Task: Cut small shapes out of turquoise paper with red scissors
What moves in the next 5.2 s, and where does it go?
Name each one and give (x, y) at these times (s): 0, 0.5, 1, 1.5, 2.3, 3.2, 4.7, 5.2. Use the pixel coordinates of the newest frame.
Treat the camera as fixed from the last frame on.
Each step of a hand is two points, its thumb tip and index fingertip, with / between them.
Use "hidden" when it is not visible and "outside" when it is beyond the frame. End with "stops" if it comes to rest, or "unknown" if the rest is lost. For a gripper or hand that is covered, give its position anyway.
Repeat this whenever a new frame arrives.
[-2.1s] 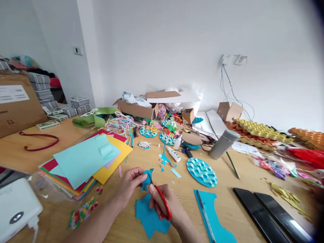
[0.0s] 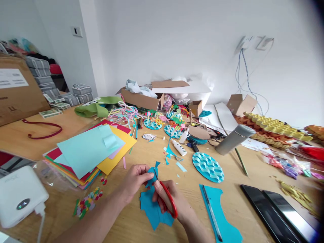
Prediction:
small turquoise paper fish cutout: (152, 174) (153, 175) (153, 175) (153, 175) (152, 176) (153, 177) (151, 180) (151, 181)

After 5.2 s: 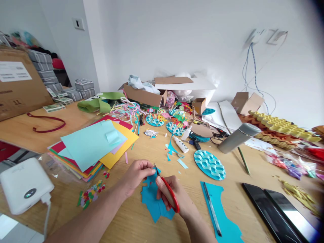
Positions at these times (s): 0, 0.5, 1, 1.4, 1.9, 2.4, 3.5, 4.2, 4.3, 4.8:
small turquoise paper fish cutout: (152, 176) (152, 174) (151, 172) (150, 167) stops

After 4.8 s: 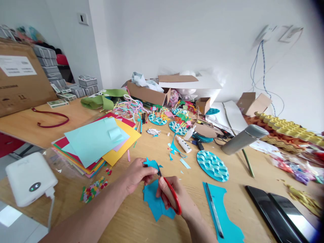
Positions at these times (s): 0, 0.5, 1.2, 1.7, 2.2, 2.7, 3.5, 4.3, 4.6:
small turquoise paper fish cutout: (152, 165) (153, 165) (156, 169) (157, 176) stops
left hand: (158, 170)/(151, 172) (158, 167)/(153, 169) (160, 167)/(157, 164) (162, 169)/(158, 171) stops
right hand: (157, 178)/(159, 199) (158, 177)/(158, 197) (162, 172)/(158, 193) (163, 173)/(158, 198) (162, 174)/(158, 198) stops

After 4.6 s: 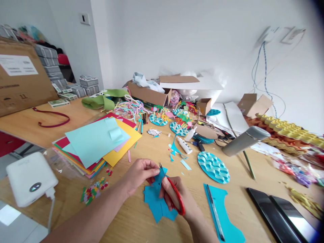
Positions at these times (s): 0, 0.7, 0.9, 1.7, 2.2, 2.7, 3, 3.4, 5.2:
red-handled scissors: (171, 189) (175, 180) (178, 179) (181, 178) (183, 176) (192, 173) (195, 174) (193, 175) (199, 177)
small turquoise paper fish cutout: (160, 177) (159, 170) (160, 171) (161, 168) (161, 167) (162, 155) (164, 155) (168, 169) (156, 145)
left hand: (163, 171)/(160, 172) (162, 169)/(158, 170) (164, 174)/(160, 175) (164, 170)/(161, 175) (161, 167)/(157, 170) (161, 156)/(157, 161) (162, 154)/(161, 155) (156, 169)/(167, 170) unknown
right hand: (162, 177)/(161, 199) (159, 176)/(164, 186) (163, 173)/(167, 183) (167, 170)/(170, 181) (170, 167)/(172, 179) (183, 161)/(182, 174) (184, 161)/(183, 177) (182, 162)/(178, 174) (190, 163)/(186, 180)

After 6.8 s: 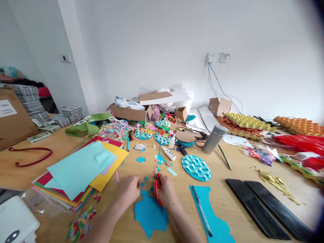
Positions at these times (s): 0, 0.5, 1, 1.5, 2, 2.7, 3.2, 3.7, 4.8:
red-handled scissors: (157, 186) (176, 177) (173, 177) (173, 178) (162, 184) (155, 191) (154, 193) (152, 193) (154, 195)
angular turquoise paper piece: hidden (149, 203) (150, 203) (150, 203) (143, 172) (136, 166) (137, 166) (143, 179) (143, 179)
bunch of turquoise paper scraps: (147, 187) (162, 175) (162, 179) stops
left hand: (139, 185)/(140, 188) (143, 185)/(145, 183) (143, 219)/(144, 203) (144, 208)/(144, 203) (146, 173)/(144, 174) (143, 171)/(141, 172) (143, 171)/(141, 172) (141, 176)/(138, 167) (146, 175)/(147, 183)
right hand: (156, 183)/(154, 183) (170, 173)/(168, 169) (170, 170)/(170, 170) (167, 169)/(167, 169) (149, 179)/(149, 180) (154, 177)/(143, 192) (152, 180)/(142, 199) (144, 187)/(153, 195) (147, 185)/(145, 207)

